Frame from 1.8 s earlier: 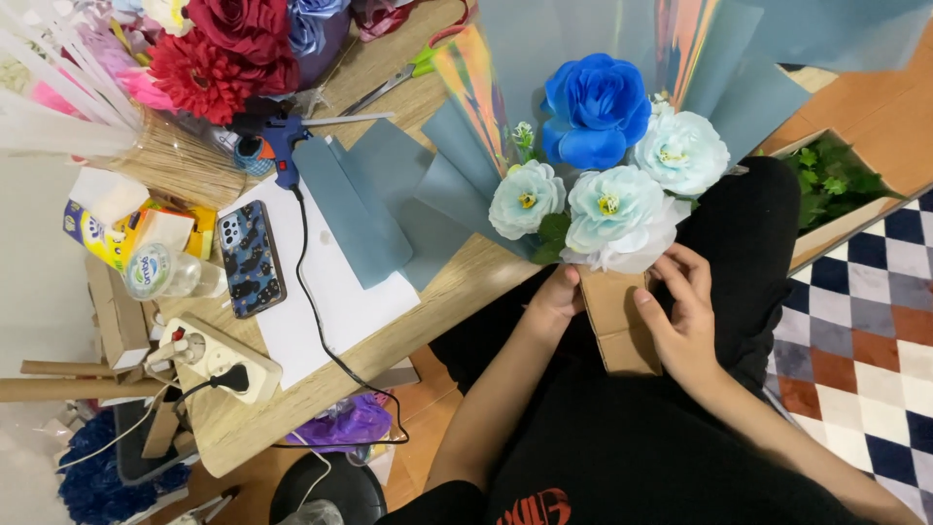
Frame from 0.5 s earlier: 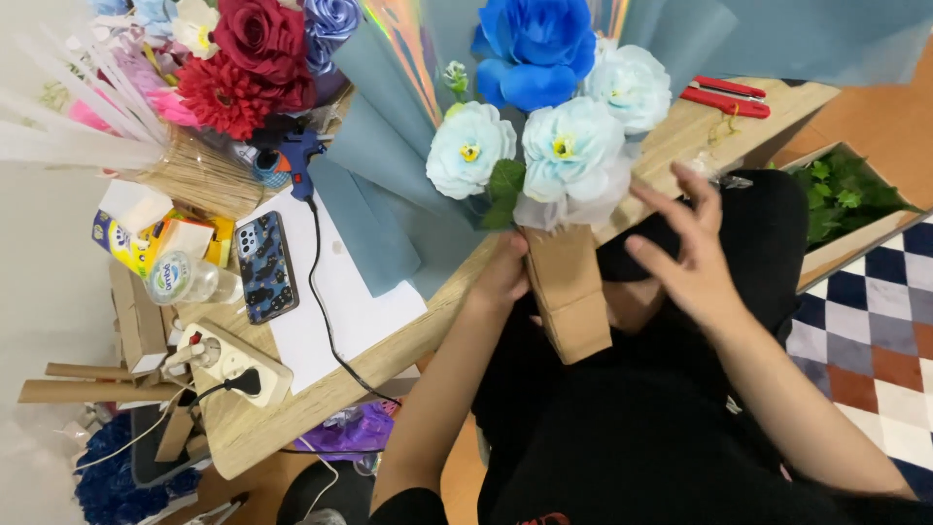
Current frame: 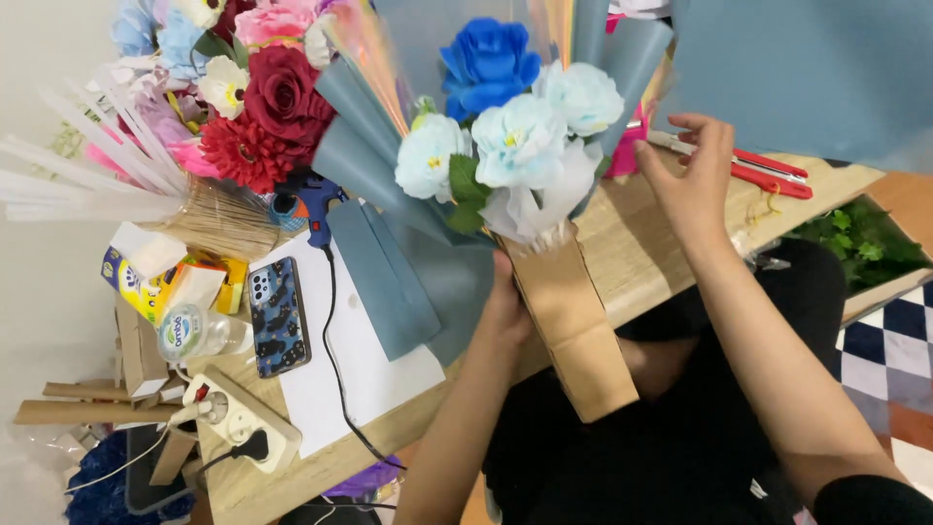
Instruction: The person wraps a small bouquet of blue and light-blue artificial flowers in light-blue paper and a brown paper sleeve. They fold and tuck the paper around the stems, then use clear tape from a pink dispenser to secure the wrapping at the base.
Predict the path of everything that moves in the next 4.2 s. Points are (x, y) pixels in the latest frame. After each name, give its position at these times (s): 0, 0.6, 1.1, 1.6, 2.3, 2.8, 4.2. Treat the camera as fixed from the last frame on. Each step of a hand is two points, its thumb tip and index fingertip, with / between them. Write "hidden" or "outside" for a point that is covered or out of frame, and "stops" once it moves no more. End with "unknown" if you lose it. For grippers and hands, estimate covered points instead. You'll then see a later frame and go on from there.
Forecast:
blue flower bouquet with paper wrap and brown base: (518, 175) (523, 148) (528, 161) (509, 159) (499, 146) (555, 201) (567, 212)
piece of clear tape: hidden hidden hidden hidden (608, 151) (634, 265) hidden
left hand: (498, 256)/(562, 236) (501, 217)/(549, 211) (501, 227)/(554, 219) (489, 215)/(558, 204) (470, 210)/(562, 187) (492, 254)/(567, 204) (488, 284)/(543, 252)
right hand: (641, 145)/(670, 123) (645, 108)/(646, 118) (650, 132)/(653, 135) (633, 143)/(628, 161) (617, 146)/(616, 170) (667, 248)/(637, 253) (630, 237)/(629, 233)

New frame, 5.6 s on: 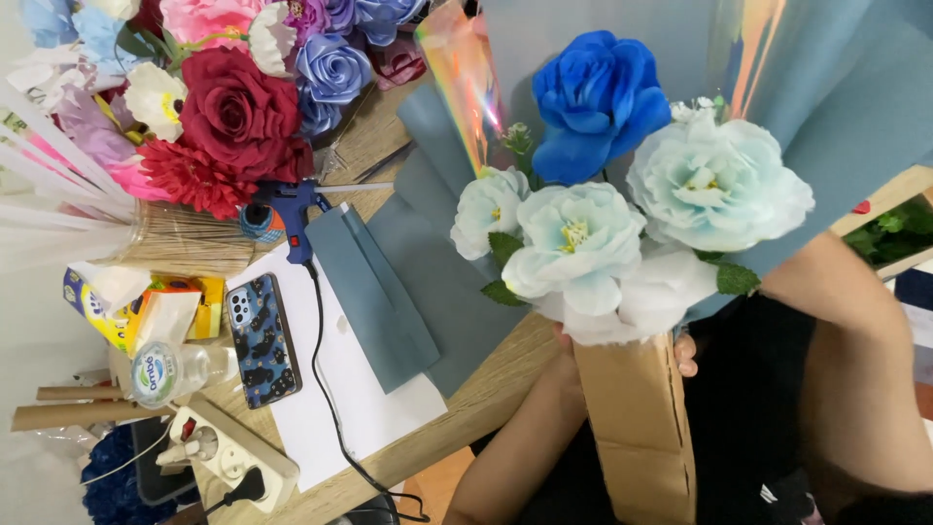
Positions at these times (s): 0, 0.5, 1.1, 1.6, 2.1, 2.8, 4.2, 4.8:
blue flower bouquet with paper wrap and brown base: (612, 248) (616, 255) (648, 267) (643, 254) (649, 235) (669, 243) (699, 307) (576, 307)
left hand: (490, 320)/(551, 283) (506, 322)/(563, 284) (514, 326)/(566, 290) (527, 334)/(576, 298) (543, 334)/(586, 298) (619, 330)/(655, 281) (695, 413)/(667, 340) (599, 395)/(572, 341)
right hand: (738, 240)/(743, 228) (699, 335)/(727, 352) (722, 337)/(735, 338) (697, 336)/(718, 336) (660, 360)/(724, 319) (669, 375)/(699, 321) (742, 398)/(752, 318) (675, 486)/(650, 365)

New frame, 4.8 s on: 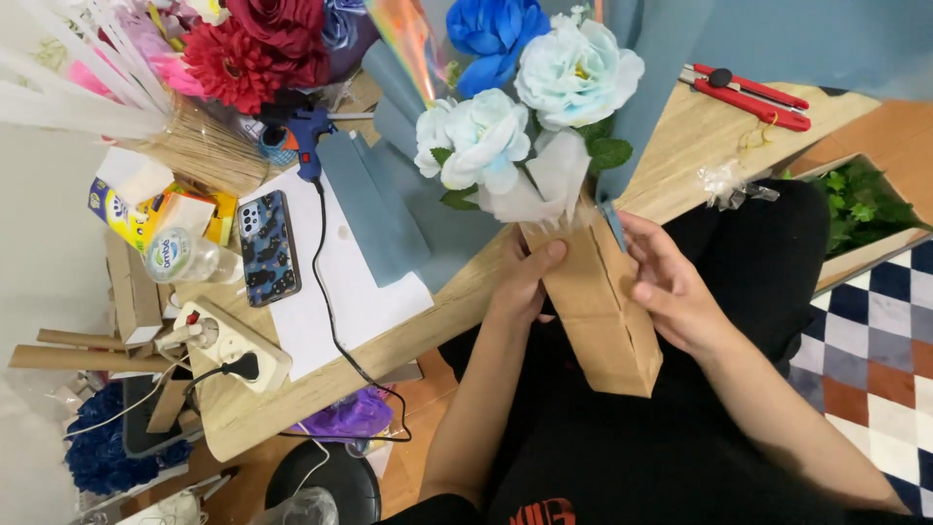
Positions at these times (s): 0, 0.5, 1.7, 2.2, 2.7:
blue flower bouquet with paper wrap and brown base: (551, 160) (537, 197) (566, 101) (524, 42) (514, 38)
pink tape dispenser: hidden (624, 15) (624, 15) (624, 15) (622, 37)
left hand: (569, 239)/(550, 215) (551, 214)/(577, 190) (585, 184)/(555, 158) (525, 110)/(521, 111) (515, 105)/(515, 100)
right hand: (627, 294)/(614, 216) (603, 281)/(574, 272) (577, 172)/(578, 165) (617, 57)/(661, 14) (619, 66)/(653, 35)

